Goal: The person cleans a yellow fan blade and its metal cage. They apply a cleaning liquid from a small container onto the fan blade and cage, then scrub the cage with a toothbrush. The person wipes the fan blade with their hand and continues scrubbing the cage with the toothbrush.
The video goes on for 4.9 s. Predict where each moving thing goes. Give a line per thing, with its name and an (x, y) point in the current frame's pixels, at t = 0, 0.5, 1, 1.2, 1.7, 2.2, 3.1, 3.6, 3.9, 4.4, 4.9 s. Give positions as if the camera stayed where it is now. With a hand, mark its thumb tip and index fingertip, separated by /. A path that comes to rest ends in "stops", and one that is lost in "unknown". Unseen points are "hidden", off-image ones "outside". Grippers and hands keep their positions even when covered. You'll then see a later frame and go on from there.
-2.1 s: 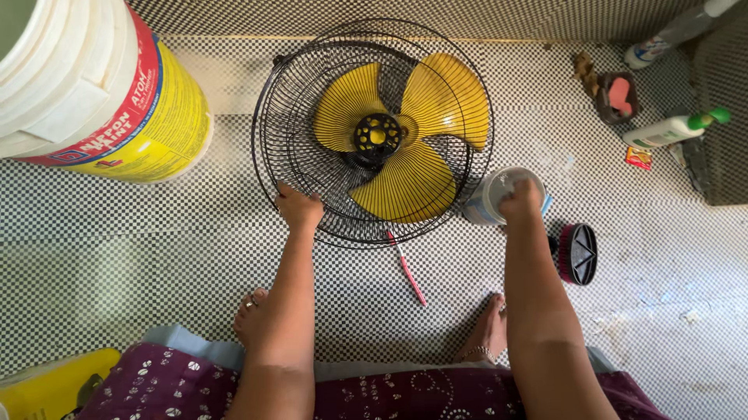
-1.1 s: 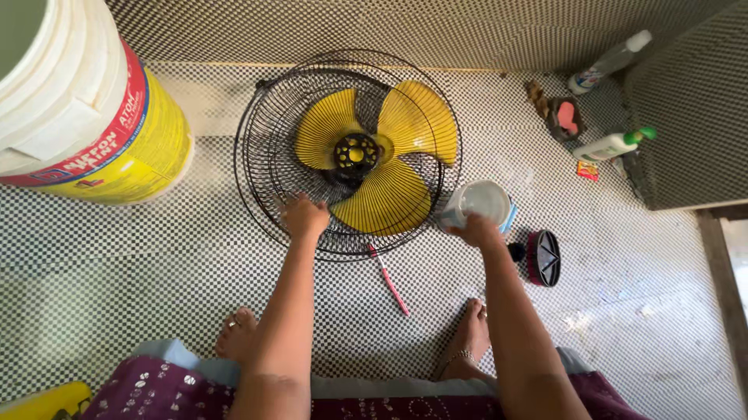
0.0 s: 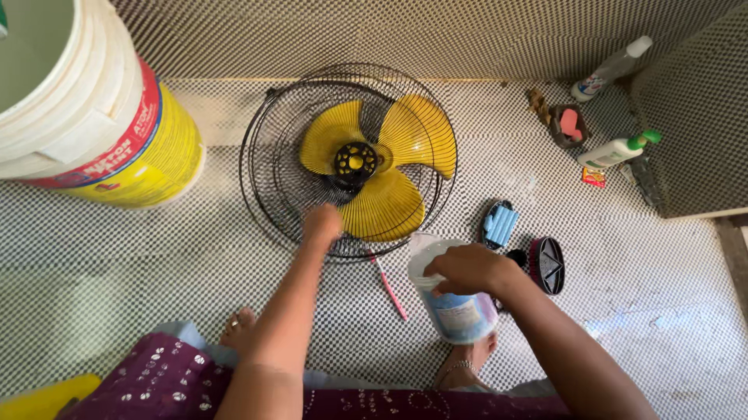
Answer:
small white plastic tub with blue label: (453, 294) (444, 163) (434, 204) (387, 188) (283, 290) (207, 225) (318, 262) (232, 211) (216, 202) (242, 242) (206, 218)
black wire fan grille with perforated hub: (355, 161) (355, 161) (355, 161) (355, 161) (355, 161) (355, 161) (355, 161) (355, 161) (364, 161) (381, 151) (384, 106)
left hand: (340, 224)/(339, 225) (405, 130)/(395, 127) (360, 190)/(363, 137) (377, 208)/(386, 180) (321, 267)/(313, 248) (259, 238)/(235, 204) (333, 292)/(323, 254) (234, 224)/(235, 209) (212, 221)/(212, 211) (232, 249)/(235, 235) (201, 220)/(209, 206)
right hand: (439, 295)/(428, 274) (446, 184)/(446, 168) (428, 207)/(423, 191) (399, 211)/(394, 195) (333, 208)/(326, 203) outside/(330, 33) (389, 173)/(387, 187) (448, 194)/(482, 184) (440, 214)/(451, 209) (474, 166)/(503, 154) (415, 152)/(411, 140)

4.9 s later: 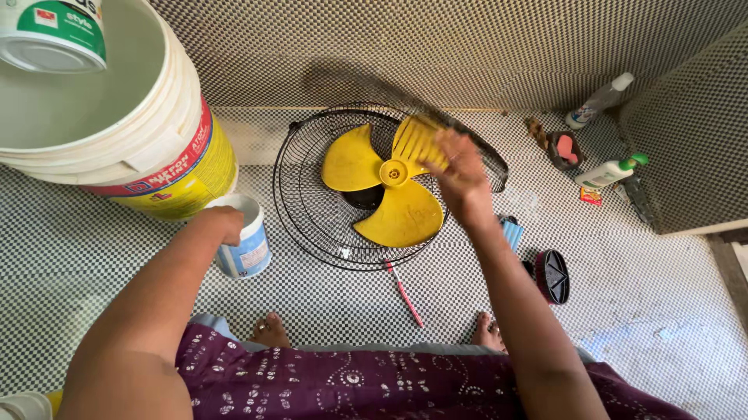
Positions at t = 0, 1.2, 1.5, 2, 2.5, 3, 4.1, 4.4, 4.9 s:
small white plastic tub with blue label: (238, 237) (353, 232) (285, 220) (308, 269) (228, 220) (342, 283) (337, 261) (243, 213) (242, 243)
black wire fan grille with perforated hub: (407, 126) (378, 183) stops
left hand: (231, 241)/(236, 228) (362, 263)/(348, 236) (315, 235)/(300, 208) (347, 264)/(331, 234) (263, 220)/(242, 191) (377, 292)/(370, 256) (384, 243)/(360, 213) (264, 223)/(257, 205) (243, 258)/(245, 254)
right hand: (428, 164)/(425, 154) (421, 156)/(414, 171) (418, 127)/(402, 114) (343, 180)/(335, 195) (348, 121)/(338, 134) (374, 229)/(364, 226) (378, 172)/(366, 181) (386, 39)/(370, 62) (388, 206)/(391, 215)

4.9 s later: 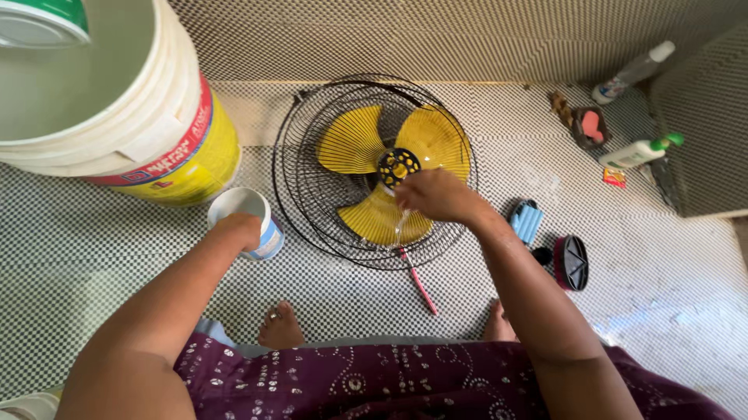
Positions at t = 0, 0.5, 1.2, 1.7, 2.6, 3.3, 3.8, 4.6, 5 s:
black wire fan grille with perforated hub: (392, 170) (428, 176) (449, 143) (442, 151) (444, 147) (431, 145) (424, 149) (416, 146) (417, 147)
left hand: (248, 239)/(250, 235) (319, 198)/(307, 189) (391, 212)/(381, 177) (381, 209)/(381, 184) (382, 208)/(383, 183) (372, 233)/(349, 172) (364, 245)/(353, 177) stops
right hand: (399, 191)/(401, 199) (508, 210)/(511, 211) (500, 286)/(524, 282) (492, 265)/(509, 254) (472, 243)/(505, 225) (409, 236)/(435, 211) (404, 227)/(424, 201) (416, 217)/(442, 198) (366, 257)/(371, 225)

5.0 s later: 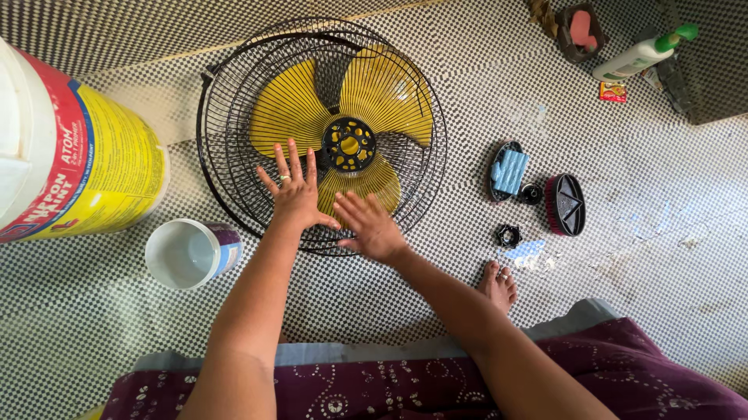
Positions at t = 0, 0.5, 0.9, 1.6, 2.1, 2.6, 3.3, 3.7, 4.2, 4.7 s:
black wire fan grille with perforated hub: (340, 141) (340, 138) (335, 131) (325, 128) (328, 127) (323, 128) (321, 127) (328, 130) stops
left hand: (339, 226)/(309, 147) (340, 223)/(307, 144) (349, 217)/(304, 146) (357, 212)/(299, 149) (353, 214)/(300, 147) (359, 206)/(312, 149) (355, 218)/(315, 150) (347, 232)/(325, 152) (354, 232)/(329, 154) (346, 220)/(325, 150)
right hand: (338, 241)/(339, 200) (339, 246)/(355, 207) (382, 194)/(408, 167) (404, 177)/(431, 177) (350, 193)/(357, 193) (462, 168)/(497, 152) (412, 175)/(424, 158) (360, 191)/(369, 158) (369, 186)/(373, 171) (356, 195)/(360, 164)

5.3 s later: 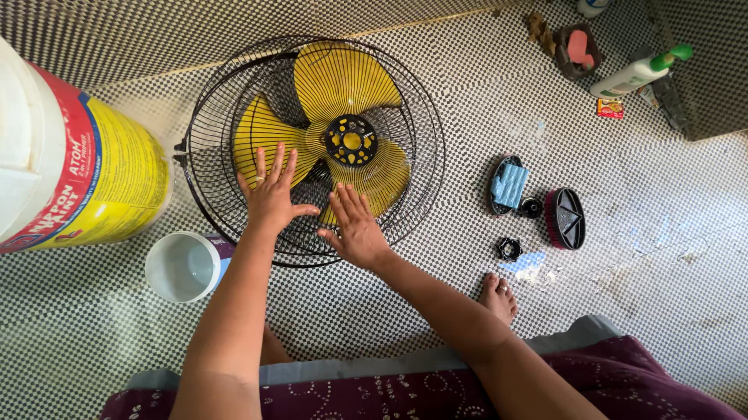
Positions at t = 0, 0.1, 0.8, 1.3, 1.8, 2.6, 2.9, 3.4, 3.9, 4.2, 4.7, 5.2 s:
black wire fan grille with perforated hub: (340, 142) (339, 141) (331, 117) (321, 124) (278, 125) (352, 109) (394, 132) (390, 145) (421, 209) (398, 212) (414, 208) (415, 213)
yellow three-blade fan propeller: (321, 136) (321, 136) (311, 130) (311, 130) (285, 130) (265, 142) stops
black wire fan grille with thick clamp rim: (298, 159) (298, 159) (299, 160) (296, 162) (274, 162) (259, 164) stops
left hand: (319, 214)/(295, 151) (319, 214)/(294, 152) (343, 203)/(299, 160) (274, 156)/(222, 166) (199, 136)/(159, 153) (259, 56)/(268, 104) (343, 70)/(331, 107) (332, 96)/(327, 132) (348, 90)/(364, 149) (344, 93)/(369, 154) (344, 98)/(360, 157) (344, 105)/(366, 156)
right hand: (320, 230)/(335, 189) (337, 225)/(346, 186) (362, 217)/(370, 181) (413, 176)/(433, 174) (361, 201)/(377, 203) (454, 203)/(501, 173) (455, 184)/(485, 177) (510, 128)/(497, 73) (484, 154)/(481, 103) (402, 178)/(429, 121) (341, 213)/(349, 161) (509, 132)/(538, 85)

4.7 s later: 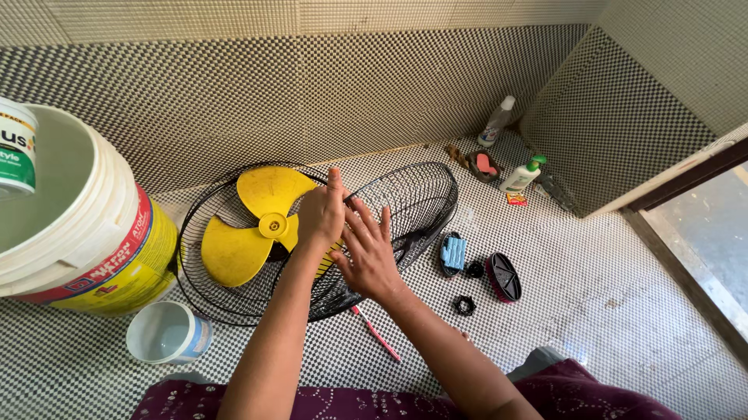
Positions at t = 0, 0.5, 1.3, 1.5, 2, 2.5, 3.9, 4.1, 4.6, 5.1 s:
black wire fan grille with perforated hub: (380, 239) (380, 238) (377, 232) (380, 232) (372, 226) (372, 226) (374, 233) stops
left hand: (336, 173)/(344, 214) (337, 173)/(348, 211) (327, 173)/(338, 197) (336, 177)/(342, 202) (326, 169)/(332, 203) (328, 169)/(330, 199) (358, 177)/(346, 210) (373, 181)/(360, 212) (374, 182)/(358, 212) (364, 180)/(351, 215)
right hand: (333, 248)/(338, 212) (430, 195)/(442, 171) (320, 249)/(336, 203) (323, 244)/(333, 203) (343, 266)/(364, 225) (340, 257)/(356, 214) (374, 206)/(378, 202) (398, 202)/(386, 193) (408, 214)/(389, 195) (397, 210)/(388, 203)

